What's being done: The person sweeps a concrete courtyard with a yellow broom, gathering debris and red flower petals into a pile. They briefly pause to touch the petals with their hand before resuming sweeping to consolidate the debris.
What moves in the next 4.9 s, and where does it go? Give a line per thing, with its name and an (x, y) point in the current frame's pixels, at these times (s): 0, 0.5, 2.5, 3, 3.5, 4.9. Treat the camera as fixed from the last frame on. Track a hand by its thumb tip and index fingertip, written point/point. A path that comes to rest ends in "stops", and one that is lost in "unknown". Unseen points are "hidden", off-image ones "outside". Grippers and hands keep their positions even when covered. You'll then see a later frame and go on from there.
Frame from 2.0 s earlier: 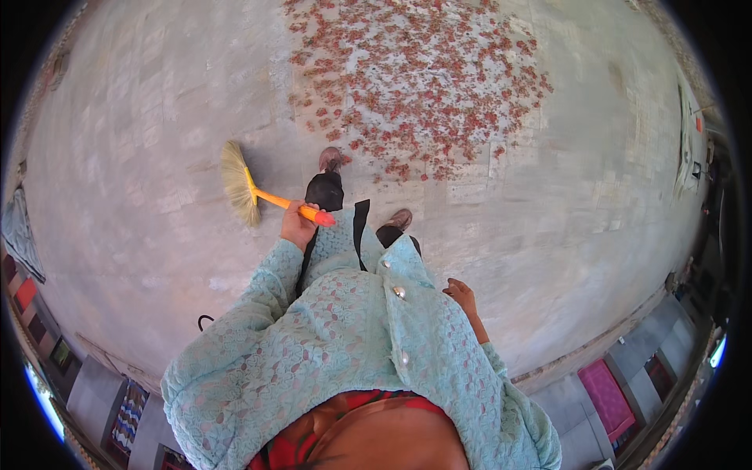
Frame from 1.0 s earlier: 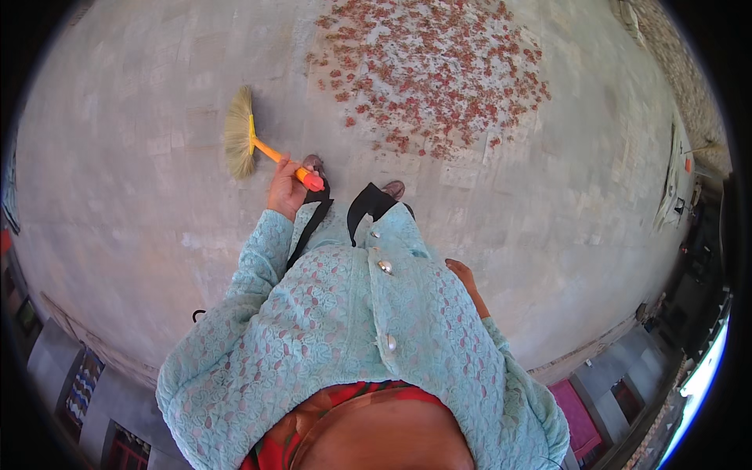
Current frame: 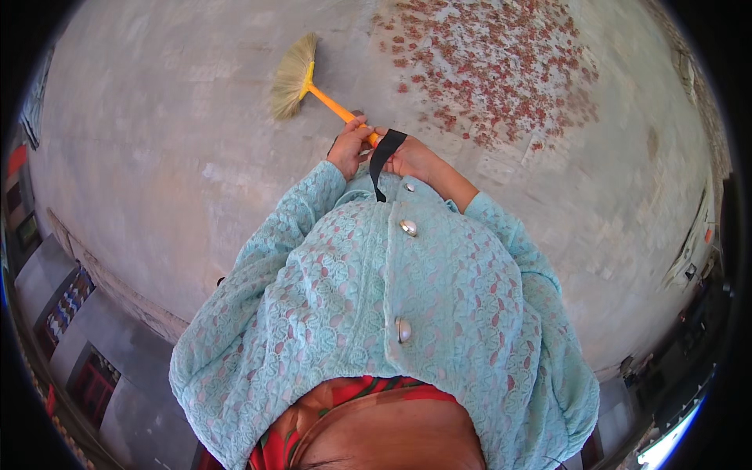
yellow broom with orange handle: (318, 94) (320, 95) (244, 112) (257, 97) (213, 97) (152, 192)
left hand: (368, 129)/(369, 122) (325, 132)/(328, 127) unknown
right hand: (383, 135)/(373, 134) (399, 138)/(394, 130) (280, 107)/(276, 121) (293, 91)/(291, 102) (258, 57)/(257, 67) (136, 165)/(141, 167)

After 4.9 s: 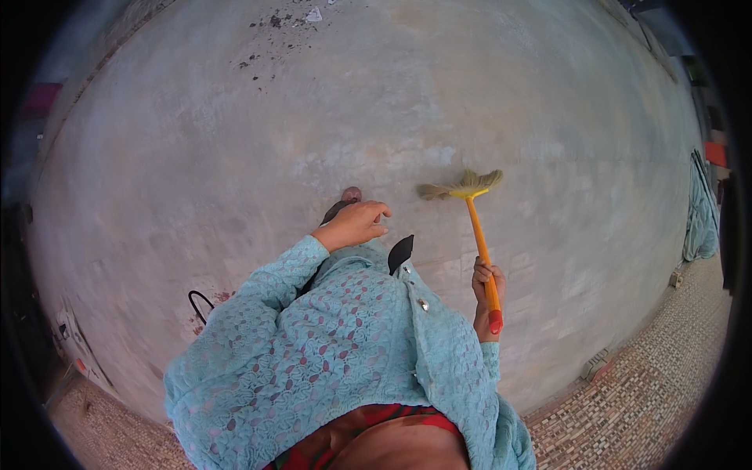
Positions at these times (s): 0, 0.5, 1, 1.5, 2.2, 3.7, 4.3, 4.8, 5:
yellow broom with orange handle: (474, 216) (491, 222) (454, 132) (360, 118) (439, 121) (345, 53) (233, 80) (351, 25) outside
left hand: (384, 229)/(386, 215) (379, 221)/(378, 208) (380, 219)/(375, 210) (346, 235)/(338, 234) (325, 254)/(317, 252) (256, 188)/(257, 189) (262, 231)/(263, 232) (256, 196)/(256, 198) (247, 185)/(247, 187)
right hand: (490, 265)/(484, 259) (500, 253)/(496, 254) (486, 151)/(483, 151) (440, 143)/(433, 146) (484, 130)/(476, 132) (397, 62)/(389, 62) (274, 69)/(271, 74) (397, 29)/(391, 31) (410, 16)/(406, 16)

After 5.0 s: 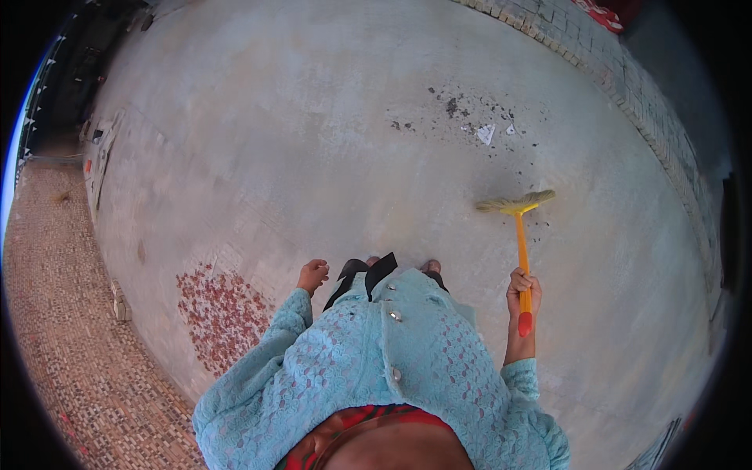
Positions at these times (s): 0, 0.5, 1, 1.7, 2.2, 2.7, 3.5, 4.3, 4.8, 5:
yellow broom with orange handle: (521, 230) (462, 139) (353, 114) (521, 162) (450, 99) (405, 112) (567, 160) (437, 40) (434, 61) (485, 80)
pile of dark debris and paper scraps: (466, 120) (466, 120) (466, 120) (466, 120) (466, 120) (466, 120) (466, 120) (466, 120) (466, 120) (544, 156)
left hand: (327, 268)/(326, 264) (327, 249)/(327, 249) (316, 206)/(317, 206) (339, 166)/(340, 167) (325, 195)/(326, 196) (316, 196)/(318, 196) (349, 172)/(347, 174) (346, 144)/(346, 147) (330, 120)/(330, 124) (337, 115)/(337, 118)
right hand: (527, 275)/(525, 272) (489, 218)/(486, 214) (394, 148)/(387, 144) (535, 196)/(533, 195) (477, 169)/(476, 170) (427, 135)/(424, 136) (579, 199)/(577, 199) (477, 85)/(471, 77) (457, 80)/(452, 80) (514, 107)/(509, 106)

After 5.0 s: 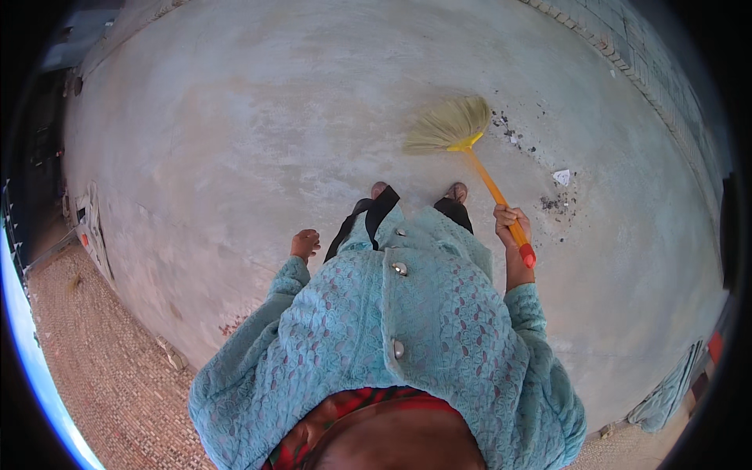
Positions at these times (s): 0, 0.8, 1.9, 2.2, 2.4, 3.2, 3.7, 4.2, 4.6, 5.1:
yellow broom with orange handle: (476, 163) (487, 145) (553, 156) (446, 106) (436, 107) (576, 137) (551, 109) (431, 5) (452, 20) (576, 36)
pile of dark debris and paper scraps: (544, 173) (564, 183) stops
left hand: (316, 234)/(317, 232) (330, 213)/(331, 211) (336, 214)/(336, 212) (330, 220)/(331, 218) (324, 221)/(324, 219) (348, 193)/(345, 193) (343, 166)/(342, 168) (337, 127)/(337, 129) (342, 131)/(343, 134) (369, 86)/(366, 89)
right hand: (511, 208)/(505, 205) (512, 245)/(506, 217) (547, 245)/(548, 231) (483, 177)/(477, 169) (473, 148)/(466, 148) (583, 204)/(576, 203) (575, 159)/(572, 155) (510, 75)/(491, 61) (494, 50)/(488, 51) (612, 87)/(604, 76)

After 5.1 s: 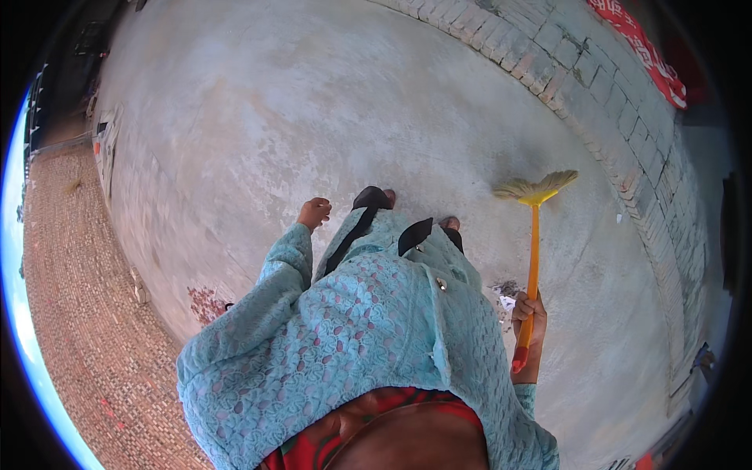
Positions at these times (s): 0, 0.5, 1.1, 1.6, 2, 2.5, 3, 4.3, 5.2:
yellow broom with orange handle: (535, 230) (428, 81) (455, 74) (596, 226) (571, 193) (545, 243) (591, 267) (650, 230) (673, 302)
left hand: (329, 207)/(329, 205) (331, 180)/(334, 180) (311, 170)/(313, 171) (367, 133)/(367, 134) (379, 130)/(379, 131) (370, 120)/(371, 121) (420, 116)/(420, 115) (554, 100)/(550, 99) (633, 156)/(631, 156)
right hand: (529, 299)/(532, 283) (469, 171)/(464, 147) (488, 114)/(478, 112) (588, 263)/(586, 263) (540, 274)/(548, 254) (522, 286)/(525, 278) (546, 322)/(557, 307) (631, 275)/(631, 265) (660, 319)/(656, 316)

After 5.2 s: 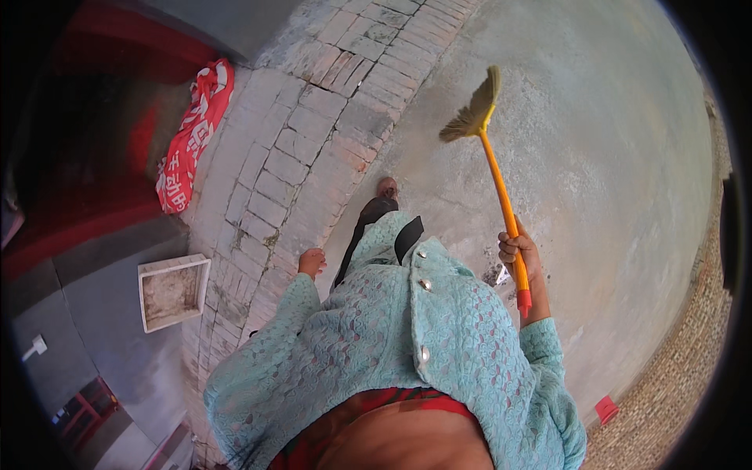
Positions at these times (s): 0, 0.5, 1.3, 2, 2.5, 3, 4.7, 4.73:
yellow broom with orange handle: (491, 159) (496, 142) (536, 145) (541, 224) (538, 161) (579, 178) (533, 291) (532, 295)
left hand: (322, 256)/(323, 252) (318, 196)/(320, 192) (397, 105)/(395, 105) (426, 64)/(423, 67) (421, 47)/(418, 50) (445, 55)/(441, 57) stops
right hand: (510, 242)/(511, 214) (520, 191)/(516, 182) (541, 193)/(536, 183) (493, 243)/(496, 248) (519, 158)/(518, 160) (525, 207)/(533, 221) (496, 280)/(497, 282) (494, 283)/(495, 284)

